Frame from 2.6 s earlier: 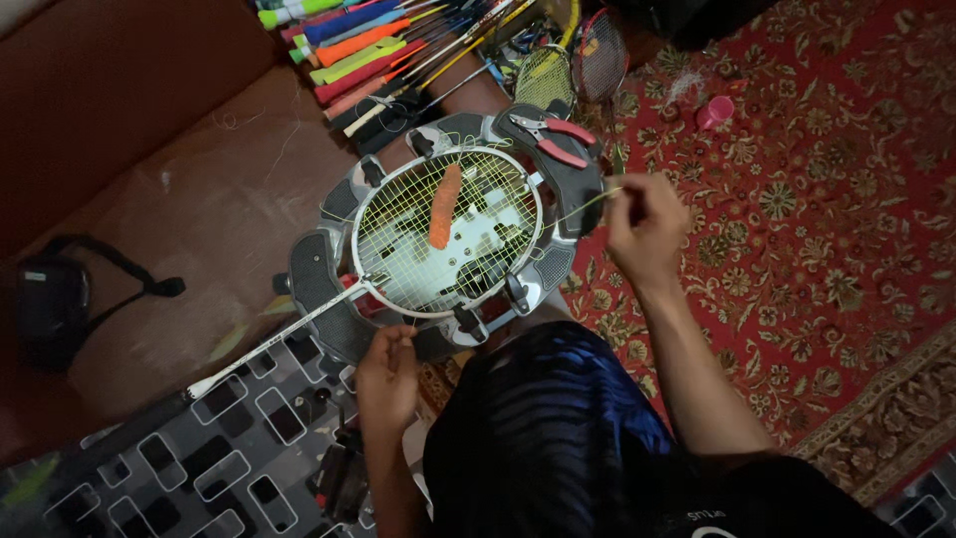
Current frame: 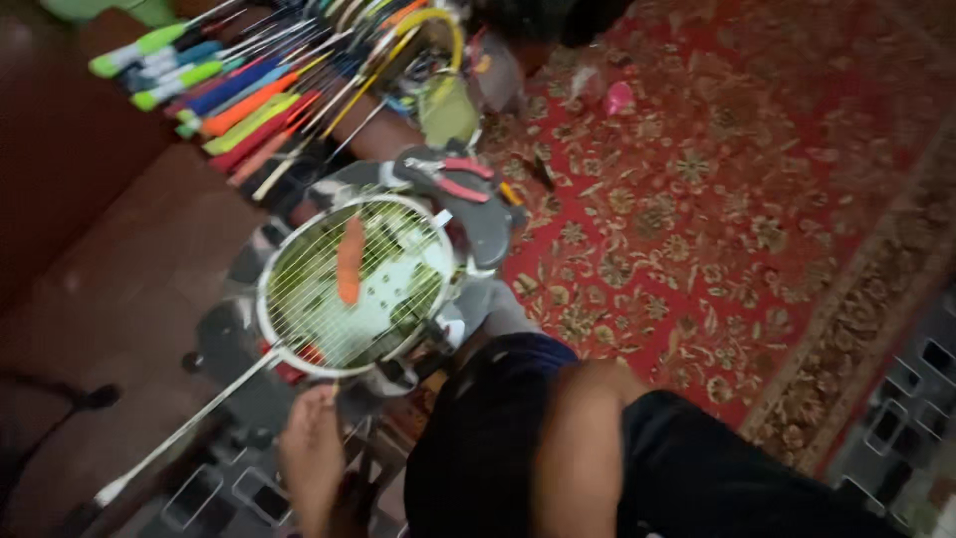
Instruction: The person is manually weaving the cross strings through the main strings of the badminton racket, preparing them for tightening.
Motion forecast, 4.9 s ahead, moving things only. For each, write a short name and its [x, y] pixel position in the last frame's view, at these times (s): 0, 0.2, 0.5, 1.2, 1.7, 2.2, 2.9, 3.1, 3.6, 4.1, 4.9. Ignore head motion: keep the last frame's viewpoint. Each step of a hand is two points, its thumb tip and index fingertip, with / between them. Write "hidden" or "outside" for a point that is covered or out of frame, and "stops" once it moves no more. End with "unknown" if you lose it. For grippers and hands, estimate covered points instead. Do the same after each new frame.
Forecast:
yellow racket string: [338, 383] [338, 382] [340, 384] [459, 269] [332, 393] [336, 392] [343, 397] [343, 397] [349, 454] [360, 409] [331, 505]
red and black crank tensioner: [363, 490] [363, 490] [363, 490] [363, 490] [363, 490] [363, 490] [363, 490] [363, 490] [363, 490] [363, 490] [327, 507]
left hand: [327, 413]/[336, 402] [333, 412]/[342, 399] [328, 416]/[344, 405] [303, 410]/[318, 430] [335, 417]/[312, 472] [337, 417]/[326, 471] [343, 421]/[330, 482] [343, 416]/[337, 472] outside outside [242, 484]/[246, 451]

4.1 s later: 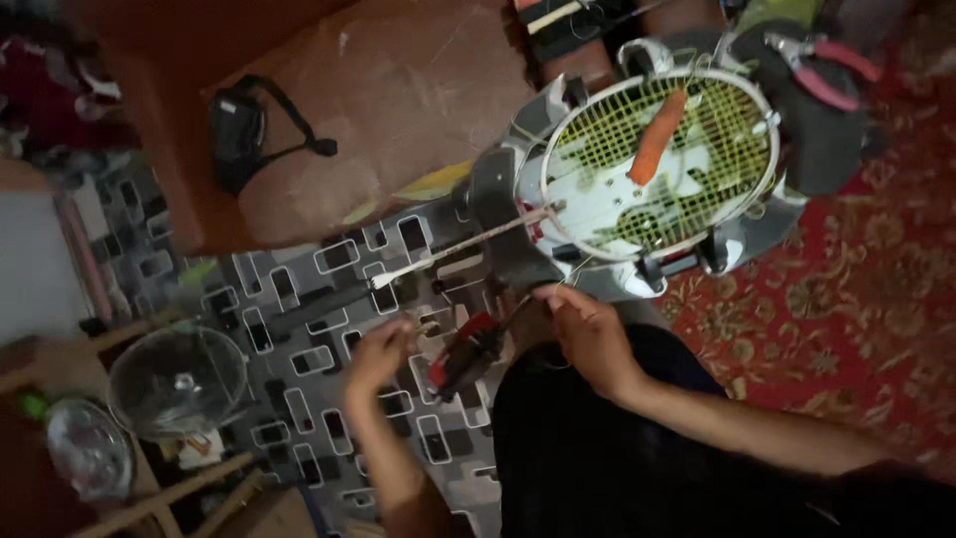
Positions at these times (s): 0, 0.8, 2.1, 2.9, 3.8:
grey stringing machine turntable: [659, 178] [659, 178] [659, 178] [659, 178] [638, 189]
yellow racket string: [568, 279] [506, 341] [546, 277] stops
red and black crank tensioner: [468, 354] [477, 341] [496, 336] [498, 330] [482, 344]
left hand: [413, 332]/[422, 333] [439, 277]/[452, 255] [448, 245]/[443, 225] [401, 291]/[408, 287] [467, 222]/[462, 197]
right hand: [556, 309]/[537, 302] [471, 400]/[453, 396] [591, 314]/[631, 313] [622, 293]/[641, 288] [668, 282]/[652, 278]

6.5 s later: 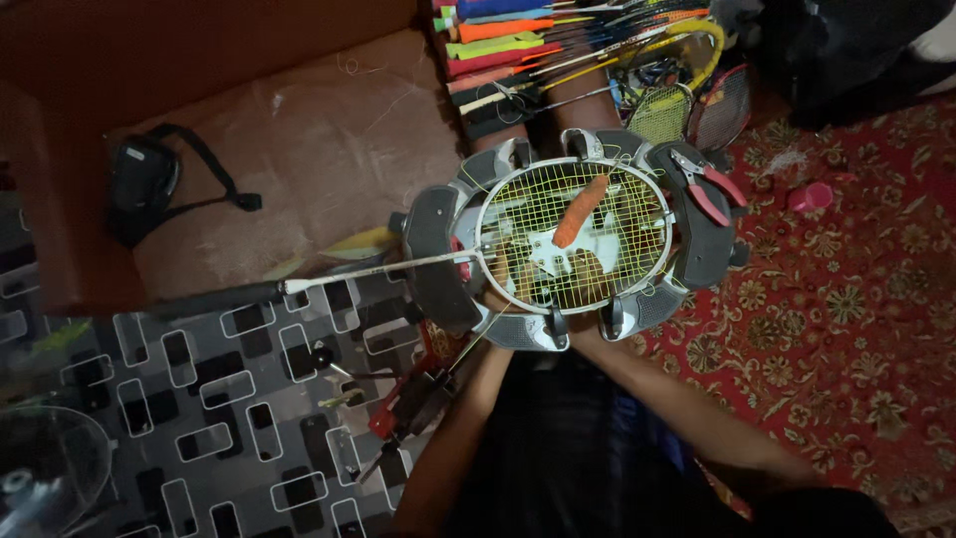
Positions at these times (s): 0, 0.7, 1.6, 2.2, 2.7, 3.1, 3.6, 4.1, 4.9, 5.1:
grey stringing machine turntable: [574, 244] [574, 244] [574, 244] [574, 244] [571, 244] [571, 253] [552, 260] stops
red and black crank tensioner: [412, 405] [412, 405] [412, 405] [412, 405] [412, 405] [412, 405] [416, 408] [424, 393] [440, 384] [441, 376]
left hand: [514, 264]/[498, 237] [519, 299]/[527, 278] [533, 307]/[529, 295] [548, 377]/[526, 336] [458, 221]/[418, 196] [446, 222]/[419, 201] [391, 286]/[383, 258] [351, 318]/[357, 315] [458, 367]/[460, 343] [481, 380]/[474, 354]
right hand: [601, 283]/[598, 260] [557, 346]/[550, 298] [564, 289]/[564, 275] [609, 281]/[560, 277] [552, 300]/[543, 274] [582, 313]/[603, 320] [423, 458]/[457, 372] [461, 360]/[437, 370] [594, 346]/[632, 323] [587, 350]/[630, 325]

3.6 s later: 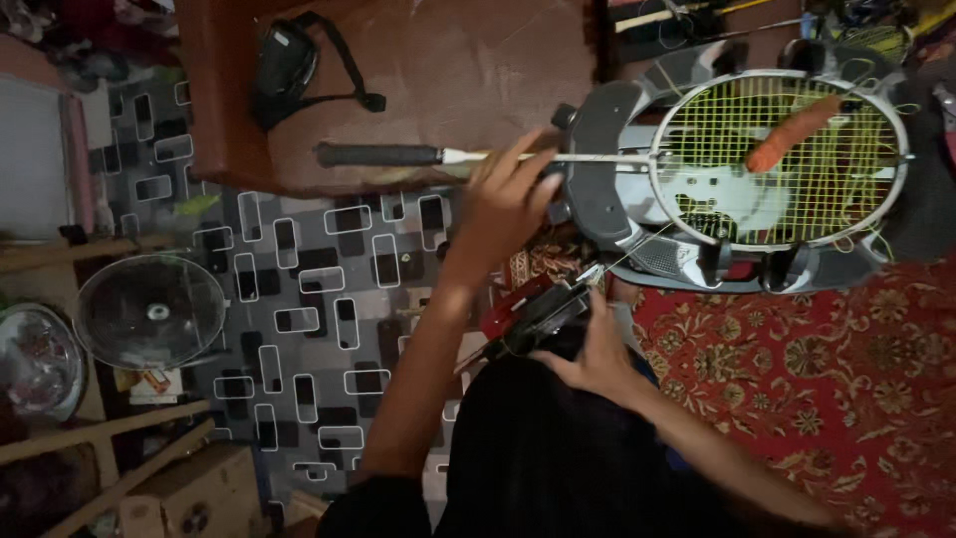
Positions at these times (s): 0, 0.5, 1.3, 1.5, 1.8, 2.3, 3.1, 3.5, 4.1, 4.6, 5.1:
grey stringing machine turntable: [765, 173] [765, 173] [765, 173] [763, 180] [765, 189] [768, 193] [779, 196] [765, 190] [795, 172] [784, 172] [787, 172]
yellow racket string: [635, 248] [635, 248] [635, 248] [635, 248] [635, 248] [635, 248] [635, 248] [635, 248] [889, 247] [780, 283] [722, 296]
red and black crank tensioner: [541, 317] [540, 309] [573, 298] [583, 288] [567, 300] [548, 300] [511, 329] [511, 329] [511, 329] [505, 334] [502, 338]
left hand: [555, 184]/[551, 155] [482, 221]/[487, 221] [604, 282]/[601, 262] [635, 297]/[622, 273] [563, 262]/[578, 256] [530, 190]/[531, 207] [449, 260]/[451, 263] [520, 224]/[527, 206] [597, 171]/[575, 138] [507, 239]/[501, 243] [501, 274]/[491, 269]
right hand: [538, 365]/[589, 292] [585, 285]/[559, 289] [758, 293]/[818, 275] [746, 297]/[812, 278] [729, 311]/[787, 289] [676, 345]/[723, 301] [898, 362]/[906, 335] [869, 318]/[881, 295] [876, 270]/[901, 254] [773, 320]/[767, 312] [717, 332]/[711, 315]

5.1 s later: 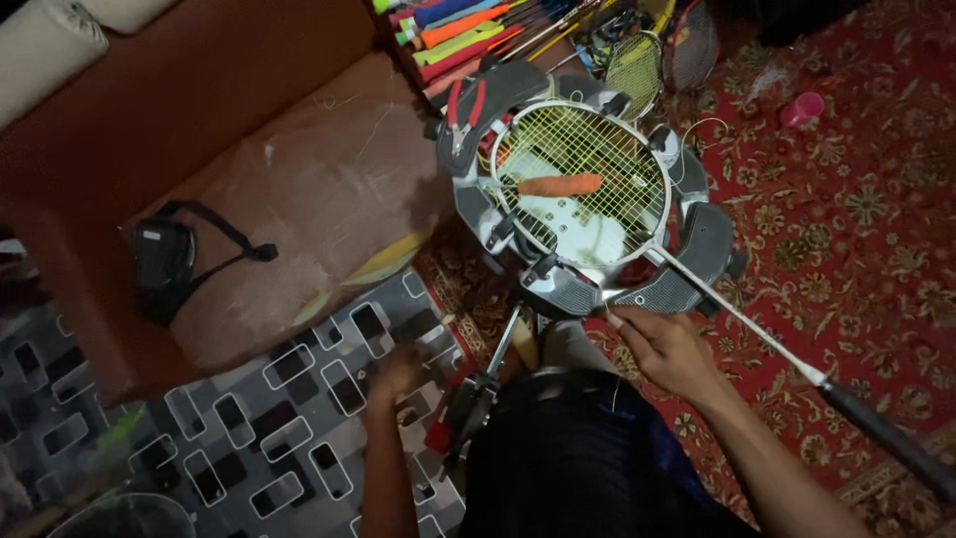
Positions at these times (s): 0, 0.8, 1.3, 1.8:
white badminton racket: [580, 185] [565, 184] [552, 182] [557, 179]
grey stringing machine turntable: [581, 199] [566, 194] stops
yellow racket string: [605, 300] [592, 267] [552, 246] [569, 234]
left hand: [434, 359]/[425, 357] [466, 214]/[466, 196] [469, 220]/[472, 212] [480, 218]/[479, 220]
right hand: [615, 332]/[604, 320] [655, 295]/[680, 315] [655, 273]/[699, 296] [656, 273]/[703, 291]

